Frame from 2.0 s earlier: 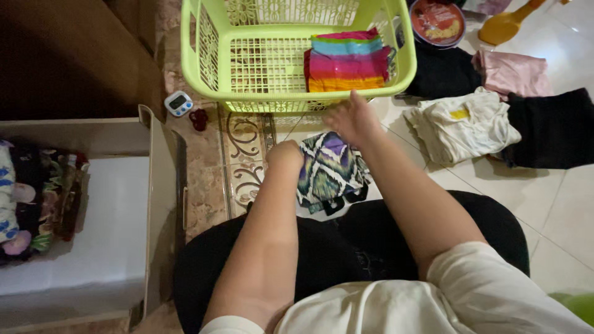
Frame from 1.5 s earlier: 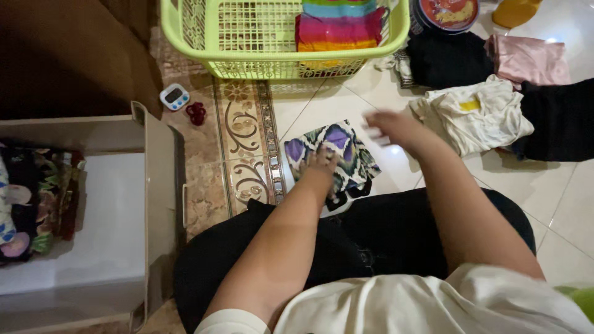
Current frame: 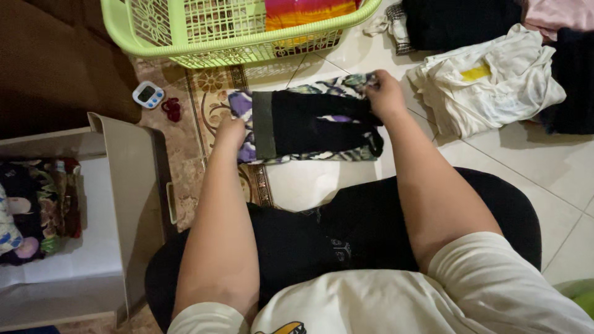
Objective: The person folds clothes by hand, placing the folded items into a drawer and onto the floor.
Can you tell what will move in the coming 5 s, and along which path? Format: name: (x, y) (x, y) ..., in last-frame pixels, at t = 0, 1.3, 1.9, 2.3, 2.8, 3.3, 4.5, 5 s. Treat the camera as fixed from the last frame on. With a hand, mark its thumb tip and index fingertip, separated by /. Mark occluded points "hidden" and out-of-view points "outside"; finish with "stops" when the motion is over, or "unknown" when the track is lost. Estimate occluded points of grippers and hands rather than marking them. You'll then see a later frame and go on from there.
purple and green patterned dress with black top: (304, 121) (298, 124) (316, 113) (301, 111) (294, 106) (294, 106) (293, 115) (291, 117)
left hand: (239, 121)/(236, 116) (226, 133)/(218, 122) (262, 135)/(254, 114) (260, 162)/(254, 142) (290, 241)/(290, 233) (257, 209)/(256, 197) (236, 155)/(240, 139) (226, 161)/(223, 147)
right hand: (365, 88)/(372, 75) (367, 98)/(370, 95) (396, 94)/(395, 83) (375, 152)/(379, 143) (364, 221)/(373, 203) (367, 157)/(376, 154) (341, 126)/(346, 118) (349, 134)/(346, 113)

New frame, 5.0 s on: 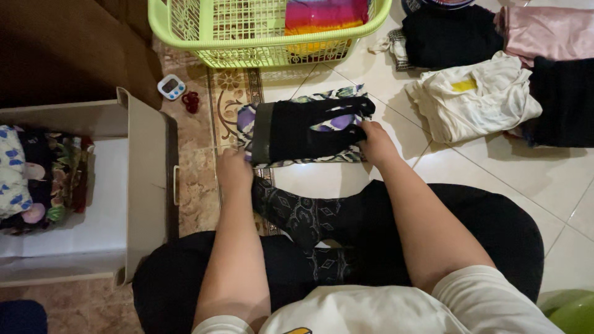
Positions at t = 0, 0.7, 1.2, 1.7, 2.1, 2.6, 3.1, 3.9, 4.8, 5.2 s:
purple and green patterned dress with black top: (304, 127) (310, 134) (312, 144) (314, 146) (313, 148) (309, 147) (333, 142) (339, 141) stops
left hand: (244, 159)/(243, 146) (248, 162)/(251, 149) (273, 157)/(265, 137) (259, 148)/(256, 137) (258, 154)/(249, 155) (260, 150)/(240, 138) (315, 142)/(300, 114) (362, 176)/(368, 168) (342, 163)/(334, 141) (320, 158)/(308, 144)
right hand: (361, 144)/(359, 125) (377, 154)/(386, 149) (368, 131)/(374, 118) (371, 122)/(374, 117) (377, 123)/(390, 128) (376, 129)/(384, 128) (370, 107)/(359, 118) (366, 121)/(374, 114) (356, 123)/(368, 104) (352, 139)/(368, 143)

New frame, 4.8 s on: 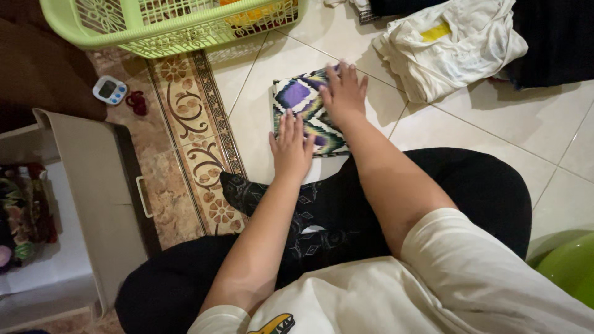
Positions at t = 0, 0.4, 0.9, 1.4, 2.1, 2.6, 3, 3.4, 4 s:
purple and green patterned dress with black top: (313, 113) (308, 116) (322, 114) (535, 94) (569, 139) (549, 149) stops
lime green plastic laundry basket: (176, 17) (176, 17) (176, 17) (176, 17) (176, 17) (176, 17) (176, 17) (176, 17) outside
left hand: (312, 136)/(299, 115) (286, 136)/(271, 123) (297, 143)/(284, 128) (434, 107)/(432, 97) (524, 169)/(517, 158) (506, 174)/(485, 167) (360, 161)/(342, 170) (318, 140)/(316, 138) (279, 40)/(251, 25)
right hand: (320, 89)/(329, 64) (318, 109)/(338, 108) (333, 102)/(330, 94) outside/(574, 86) outside (562, 79)/outside (381, 67)/(403, 43) (330, 90)/(337, 67) (334, 68)/(346, 41)

